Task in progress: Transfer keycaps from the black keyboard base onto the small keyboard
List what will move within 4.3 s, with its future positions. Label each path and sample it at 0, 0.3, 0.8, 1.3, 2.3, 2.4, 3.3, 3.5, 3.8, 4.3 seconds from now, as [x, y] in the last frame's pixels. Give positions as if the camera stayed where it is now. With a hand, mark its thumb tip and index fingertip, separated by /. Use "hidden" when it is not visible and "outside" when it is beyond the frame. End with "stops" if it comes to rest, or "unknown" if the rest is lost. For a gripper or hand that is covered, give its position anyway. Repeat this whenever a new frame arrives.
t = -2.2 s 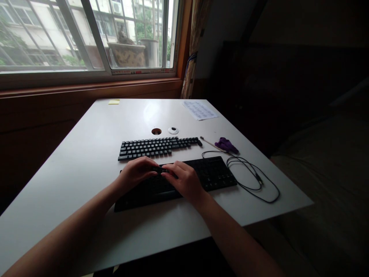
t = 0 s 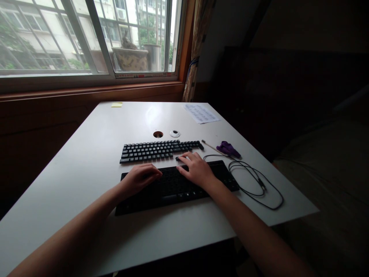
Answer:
right hand: [179, 167]/[178, 159] [175, 168]/[178, 157] [173, 165]/[176, 155] [174, 165]/[176, 155] [174, 164]/[177, 154] [174, 164]/[176, 154] [176, 153]/[174, 152] [173, 155]/[172, 153] stops

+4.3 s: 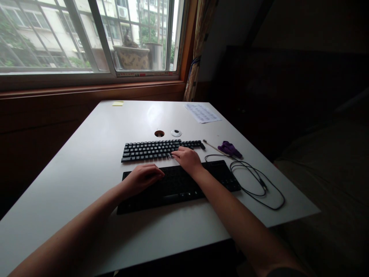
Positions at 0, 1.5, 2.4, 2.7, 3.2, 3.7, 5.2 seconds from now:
wire keycap puller: [171, 157] [182, 158] [181, 158] [181, 158] [181, 158] [185, 156] [180, 203]
left hand: [161, 177]/[164, 177] [161, 177]/[164, 177] [161, 177]/[164, 177] [161, 177]/[164, 177] [160, 177]/[164, 178] [160, 177]/[164, 177] [157, 188]/[160, 188]
right hand: [174, 155]/[172, 154] [182, 157]/[178, 153] [182, 159]/[178, 155] [182, 159]/[177, 155] [182, 159]/[178, 155] [183, 155]/[180, 151] [190, 216]/[187, 207]

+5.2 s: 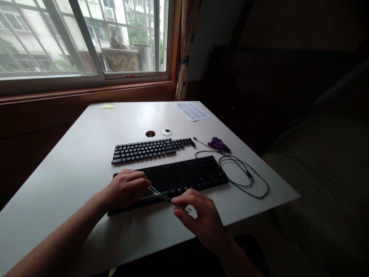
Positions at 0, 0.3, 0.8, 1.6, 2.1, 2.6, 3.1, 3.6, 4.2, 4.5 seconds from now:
wire keycap puller: [168, 199] [183, 213] [217, 175] [213, 172] [186, 171] [171, 168] [171, 171] [180, 172] [173, 182] [173, 180]
small black keycap: hidden hidden hidden [200, 179] [173, 177] [157, 172] [156, 175] [157, 174] [159, 177] [159, 178]
left hand: [147, 187]/[150, 187] [164, 213]/[164, 215] [163, 201]/[176, 183] [163, 201]/[175, 188] [162, 187]/[168, 176] [156, 179]/[157, 173] [153, 177]/[154, 172] [156, 179]/[154, 173] [159, 183]/[154, 177] [159, 186]/[156, 177]
right hand: [178, 210]/[174, 202] [185, 213]/[180, 211] [213, 174]/[210, 173] [207, 170]/[208, 175] [185, 167]/[184, 172] [170, 164]/[165, 168] [174, 162]/[169, 168] [176, 167]/[171, 168] [162, 181]/[160, 175] [162, 181]/[160, 176]

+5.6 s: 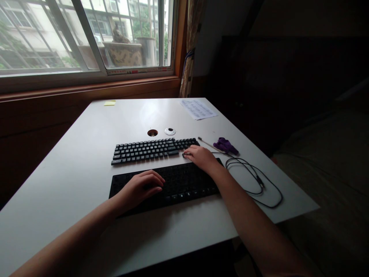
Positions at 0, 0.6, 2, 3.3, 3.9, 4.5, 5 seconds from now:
left hand: [161, 190]/[162, 188] [160, 190]/[163, 189] [161, 196]/[167, 197] stops
right hand: [186, 155]/[184, 154] [192, 152]/[189, 150] [192, 161]/[184, 154] [190, 159]/[183, 151] [191, 160]/[183, 151] [194, 157]/[186, 150] [188, 158]/[183, 151]

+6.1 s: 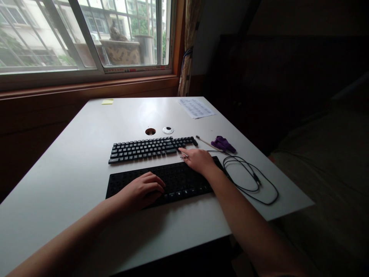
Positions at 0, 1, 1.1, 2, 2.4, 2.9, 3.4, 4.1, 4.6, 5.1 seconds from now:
wire keycap puller: [186, 157] [221, 151] [223, 159] [227, 170] [226, 173] [225, 170] [178, 170] [170, 169] [186, 172] [172, 183]
small black keycap: hidden hidden hidden hidden hidden [213, 177] [165, 175] [153, 174] [152, 174] [156, 180]
left hand: [160, 194]/[165, 195] [160, 194]/[164, 195] [160, 193]/[164, 195] [160, 193]/[164, 194] [161, 193]/[165, 194] [161, 193]/[165, 194] [158, 188]/[162, 173] [152, 180]/[151, 173] [151, 180]/[151, 174] [156, 187]/[154, 179]
right hand: [184, 156]/[180, 149] [217, 145]/[214, 153] [218, 154]/[218, 161] [219, 167]/[220, 173] [216, 169]/[217, 177] [221, 163]/[220, 170] [183, 161]/[177, 168] [173, 164]/[164, 168] [177, 168]/[174, 173] [160, 185]/[159, 178]

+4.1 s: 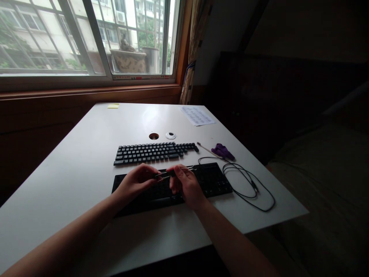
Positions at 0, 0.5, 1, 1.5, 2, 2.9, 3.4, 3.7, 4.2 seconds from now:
wire keycap puller: [174, 172] [189, 175] [175, 186] [190, 170] [190, 166] [192, 162] [192, 161] stops
small black keycap: [158, 176] [156, 177] [160, 183] [179, 166] [187, 158] [186, 155] stops
left hand: [156, 182]/[156, 175] [156, 182]/[156, 176] [159, 189]/[157, 182] [160, 188]/[162, 179] [160, 189]/[164, 190] stops
right hand: [177, 167]/[168, 172] [181, 172]/[177, 177] [164, 188]/[163, 181] [183, 169]/[180, 165] [189, 159]/[187, 157] [191, 160]/[186, 156] [193, 160]/[186, 154] [193, 160]/[186, 154] [189, 159]/[183, 153]

